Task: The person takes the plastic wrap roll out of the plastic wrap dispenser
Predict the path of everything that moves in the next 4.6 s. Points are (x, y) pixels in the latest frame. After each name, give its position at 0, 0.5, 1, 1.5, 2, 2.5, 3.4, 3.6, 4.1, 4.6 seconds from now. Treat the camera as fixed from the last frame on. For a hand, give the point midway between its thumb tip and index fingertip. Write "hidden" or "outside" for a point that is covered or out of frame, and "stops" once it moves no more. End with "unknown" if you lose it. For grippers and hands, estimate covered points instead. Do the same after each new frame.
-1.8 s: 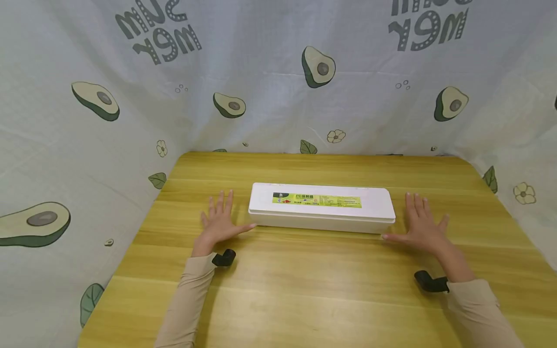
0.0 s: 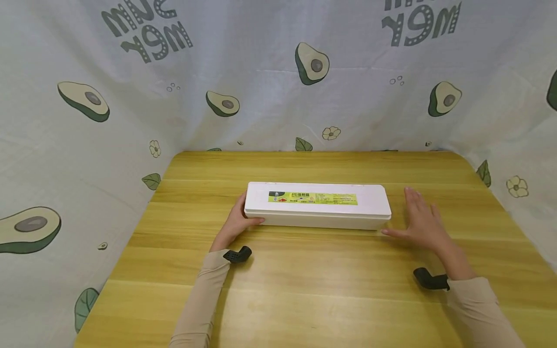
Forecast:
right hand: (408, 209) (409, 207) (406, 205) (397, 204) (388, 205) (380, 203) (365, 202) (363, 201) (355, 201) (350, 200)

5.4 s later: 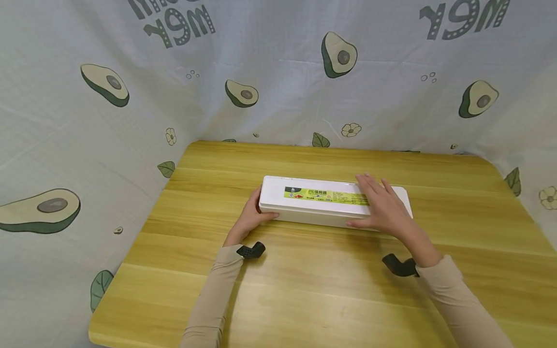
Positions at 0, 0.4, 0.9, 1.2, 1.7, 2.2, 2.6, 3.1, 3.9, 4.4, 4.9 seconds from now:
white dispenser lid with green label: (334, 196) (334, 196) (334, 196) (334, 196) (334, 196) (334, 196) (334, 196) (335, 197) (338, 191) (340, 192) (347, 194)
right hand: (363, 201) (361, 201) (355, 199) (352, 199) (344, 199) (339, 200) (334, 199) (331, 200) (334, 196) (336, 196) (342, 197)

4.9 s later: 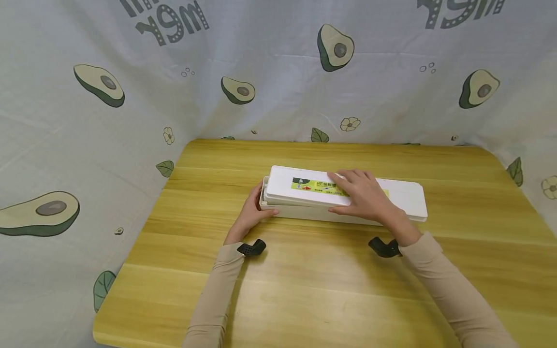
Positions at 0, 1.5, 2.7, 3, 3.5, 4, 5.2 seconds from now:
white dispenser lid with green label: (346, 189) (372, 193) (389, 196) (393, 198) (399, 201) (405, 201) (421, 201)
right hand: (340, 193) (368, 195) (383, 197) unknown

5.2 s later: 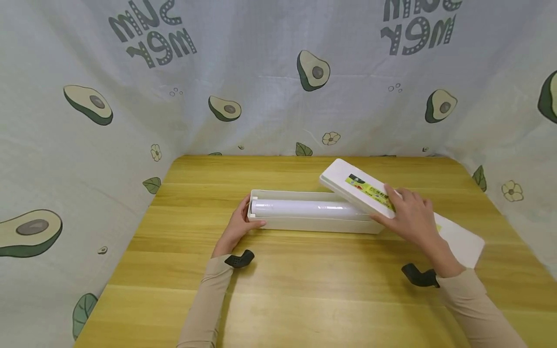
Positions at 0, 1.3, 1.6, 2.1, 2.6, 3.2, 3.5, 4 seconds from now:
white dispenser lid with green label: (396, 205) (407, 203) (411, 203) (420, 204) (425, 205) (433, 207) (438, 207) (439, 208)
right hand: (390, 202) (404, 198) (409, 198) (417, 198) (424, 200) (434, 201) (439, 201) (442, 202)

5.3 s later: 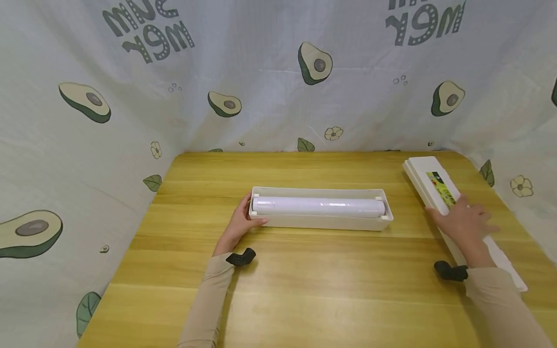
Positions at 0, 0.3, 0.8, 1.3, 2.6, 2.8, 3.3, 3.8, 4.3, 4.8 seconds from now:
white dispenser lid with green label: (458, 212) (459, 211) (462, 212) (466, 217) (472, 220) stops
right hand: (461, 204) (463, 203) (467, 202) (470, 206) (476, 212) (476, 209) (478, 204) (474, 199) (464, 198) (456, 198)

